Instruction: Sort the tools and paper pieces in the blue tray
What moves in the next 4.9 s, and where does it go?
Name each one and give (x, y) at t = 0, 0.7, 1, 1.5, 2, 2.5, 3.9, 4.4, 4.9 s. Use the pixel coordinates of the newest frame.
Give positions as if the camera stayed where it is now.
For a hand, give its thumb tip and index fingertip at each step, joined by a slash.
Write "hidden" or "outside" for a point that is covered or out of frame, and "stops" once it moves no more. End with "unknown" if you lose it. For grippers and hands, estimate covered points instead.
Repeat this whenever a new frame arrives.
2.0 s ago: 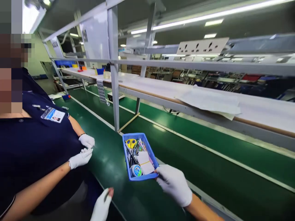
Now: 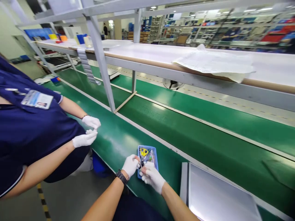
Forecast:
small metal scissors: (142, 163) (141, 162) (140, 162) (109, 150) (107, 143) (108, 143) (107, 139) (143, 162) (160, 173)
left hand: (140, 158)/(140, 161) (132, 158)/(132, 160) (133, 158)/(133, 159) (128, 166)/(128, 169) (128, 166)/(128, 169) (108, 150)/(108, 154) (118, 157)/(115, 159) unknown

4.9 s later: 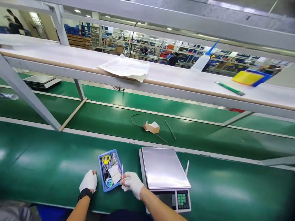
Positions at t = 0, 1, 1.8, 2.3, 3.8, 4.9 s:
small metal scissors: (122, 175) (107, 183) (110, 182) (112, 186) hidden hidden
left hand: (94, 170)/(95, 175) (97, 168)/(97, 172) (105, 168)/(105, 171) (110, 177)/(111, 181) (99, 189)/(99, 195) (106, 182)/(107, 175)
right hand: (122, 183)/(122, 178) (106, 198)/(107, 193) (110, 194)/(110, 189) (113, 200)/(111, 193) (121, 181)/(123, 186) (120, 182)/(122, 189)

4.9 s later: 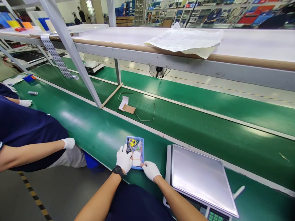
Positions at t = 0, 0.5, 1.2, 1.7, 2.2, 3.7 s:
left hand: (130, 158)/(132, 153) (129, 154)/(128, 153) (132, 153)/(130, 151) (130, 151)/(129, 152) (128, 152)/(128, 152) (123, 161)/(123, 162)

